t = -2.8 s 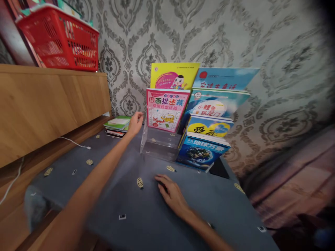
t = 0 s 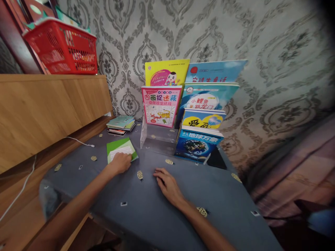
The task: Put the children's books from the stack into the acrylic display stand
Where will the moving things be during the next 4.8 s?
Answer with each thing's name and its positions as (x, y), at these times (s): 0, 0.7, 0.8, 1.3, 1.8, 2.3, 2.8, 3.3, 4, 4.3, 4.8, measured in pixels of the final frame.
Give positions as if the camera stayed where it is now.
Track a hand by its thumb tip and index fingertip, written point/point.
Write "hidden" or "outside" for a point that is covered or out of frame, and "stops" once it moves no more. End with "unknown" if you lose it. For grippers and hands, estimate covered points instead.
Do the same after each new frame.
green children's picture book: (121, 151) (125, 160) (128, 163) (163, 177) (172, 181) (168, 180) (171, 181) (170, 182) (168, 186) stops
left hand: (130, 163)/(129, 159) (118, 149)/(115, 146) (120, 152)/(116, 150) (138, 172)/(132, 171) (154, 168)/(160, 165) (151, 167)/(153, 162) (154, 170)/(162, 166) (153, 166)/(156, 162) (150, 165)/(153, 162) stops
right hand: (158, 178)/(151, 177) (160, 176)/(152, 172) (162, 174)/(155, 169) (151, 190)/(145, 186) (158, 177)/(154, 173) (183, 175)/(182, 165) stops

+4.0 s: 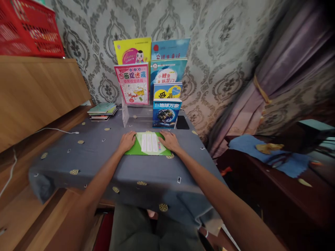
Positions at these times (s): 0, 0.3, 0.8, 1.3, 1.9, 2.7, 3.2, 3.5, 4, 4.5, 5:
green children's picture book: (148, 143) (149, 143) (149, 143) (148, 143) (148, 144) (149, 146) (152, 156) stops
left hand: (134, 136)/(137, 134) (134, 136)/(137, 134) (134, 137)/(137, 134) (134, 136)/(137, 134) (133, 137)/(137, 134) (133, 154)/(135, 154) (137, 151)/(137, 153) (138, 147)/(141, 144) (138, 148)/(140, 146) (138, 146)/(140, 143) (138, 147)/(141, 143)
right hand: (160, 137)/(159, 132) (159, 137)/(159, 132) (160, 137)/(159, 132) (160, 137)/(159, 132) (160, 137)/(160, 132) (162, 141)/(163, 137) (170, 159)/(171, 156) (168, 164)/(168, 166) (131, 140)/(129, 137) (143, 137)/(142, 134) (156, 136)/(152, 133)

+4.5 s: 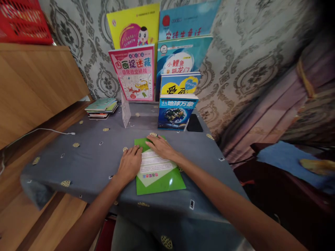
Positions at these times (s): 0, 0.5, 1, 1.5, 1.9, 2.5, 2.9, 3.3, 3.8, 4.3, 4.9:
green children's picture book: (155, 163) (156, 163) (154, 162) (154, 163) (154, 163) (152, 162) (151, 162) (150, 163) (133, 156) stops
left hand: (139, 153)/(142, 148) (138, 154)/(142, 149) (153, 142)/(156, 139) (152, 142)/(156, 139) (153, 142)/(156, 140) (147, 153)/(152, 149) (145, 158)/(150, 151) (144, 157)/(149, 152) (139, 150)/(142, 149) (160, 153)/(155, 150) (159, 149)/(155, 152)
right hand: (145, 142)/(145, 138) (161, 140)/(156, 137) (162, 143)/(157, 138) (174, 169)/(164, 162) (181, 197)/(170, 186) (142, 219)/(133, 200) (162, 208)/(154, 189) (171, 206)/(163, 188) (125, 224)/(118, 201) (173, 139)/(169, 137) (171, 140)/(167, 137)

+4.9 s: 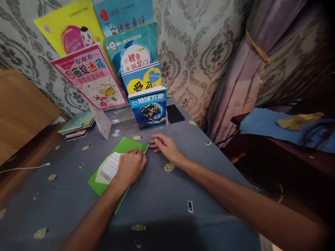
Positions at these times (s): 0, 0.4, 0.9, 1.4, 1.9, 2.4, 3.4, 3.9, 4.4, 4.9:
green children's picture book: (118, 168) (117, 168) (117, 168) (121, 168) (118, 167) (117, 167) (116, 169) (118, 168) (118, 165) (123, 149)
left hand: (143, 154)/(141, 158) (142, 154)/(141, 158) (144, 156)/(141, 157) (108, 183)/(114, 172) (124, 198)/(127, 183) (127, 194)/(131, 186) (126, 192)/(129, 185) (106, 164)/(104, 155) (108, 158)/(105, 152) (107, 144)/(104, 133)
right hand: (154, 139)/(149, 137) (154, 140)/(150, 138) (150, 146)/(144, 143) (146, 154)/(145, 156) (132, 148)/(131, 144) (139, 160)/(131, 156) (133, 186)/(134, 193) (135, 178)/(133, 180) (136, 180)/(135, 175) (142, 153)/(140, 155)

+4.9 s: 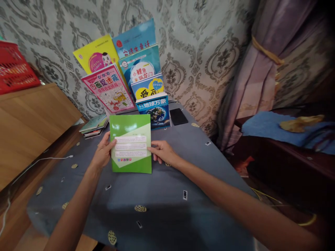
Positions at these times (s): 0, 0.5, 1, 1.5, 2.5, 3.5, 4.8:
green children's picture book: (131, 144) (132, 148) (143, 157) (144, 158) (143, 157) (139, 156) (141, 155)
left hand: (118, 139)/(117, 131) (124, 149)/(128, 144) (124, 162)/(134, 153) (130, 150)/(135, 144) (144, 145)/(148, 141) (157, 143)/(152, 141) (147, 178)/(151, 160)
right hand: (146, 148)/(145, 151) (155, 141)/(148, 138) (161, 147)/(153, 149) (138, 151)/(132, 145) (158, 152)/(153, 148) (161, 136)/(157, 139) (157, 138)/(155, 137)

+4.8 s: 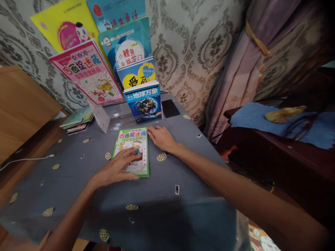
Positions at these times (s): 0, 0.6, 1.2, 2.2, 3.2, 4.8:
left hand: (138, 175)/(143, 156) (138, 173)/(143, 162) (137, 172)/(142, 162) (126, 150)/(128, 142) (125, 149)/(122, 140) (120, 134)/(119, 136)
right hand: (148, 132)/(146, 131) (147, 139)/(142, 137) (144, 169)/(137, 161) (135, 134)/(139, 126) (132, 166)/(137, 150) (133, 143)/(139, 132)

